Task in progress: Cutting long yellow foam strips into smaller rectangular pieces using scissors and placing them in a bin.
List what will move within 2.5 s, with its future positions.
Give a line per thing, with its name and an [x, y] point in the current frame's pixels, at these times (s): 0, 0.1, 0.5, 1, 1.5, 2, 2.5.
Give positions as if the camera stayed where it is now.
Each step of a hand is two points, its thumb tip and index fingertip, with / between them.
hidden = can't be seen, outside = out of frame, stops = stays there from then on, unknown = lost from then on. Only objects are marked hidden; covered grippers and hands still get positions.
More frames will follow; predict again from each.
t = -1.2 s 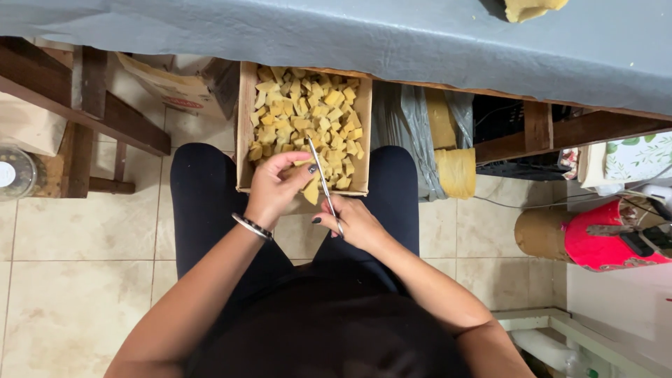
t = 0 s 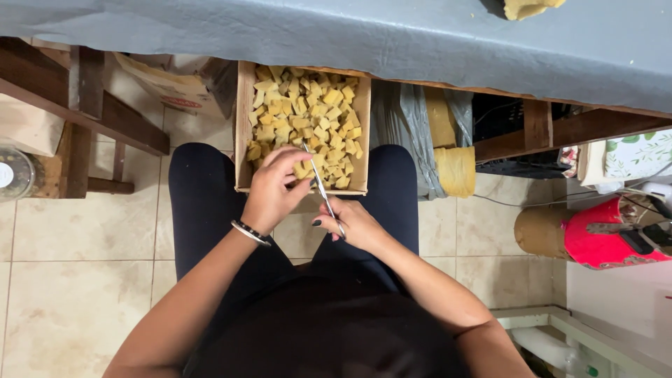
metal scissors: [322, 190] [320, 191] [320, 191] [321, 193] [318, 191] [321, 190] [339, 179]
yellow foam strip: [302, 171] [304, 173] [292, 169] [305, 169] [297, 167] [285, 160] [298, 147]
left hand: [311, 182]/[311, 154] [306, 177]/[310, 164] [296, 173]/[299, 159] [310, 170]/[308, 158] [299, 173]/[302, 160] [291, 168]/[290, 156] [298, 164]/[297, 167]
right hand: [315, 220]/[325, 221] [313, 221]/[323, 222] [315, 221]/[322, 222] [317, 225]/[317, 220] [313, 223]/[321, 223] [322, 219]/[324, 225] [332, 220]/[349, 202]

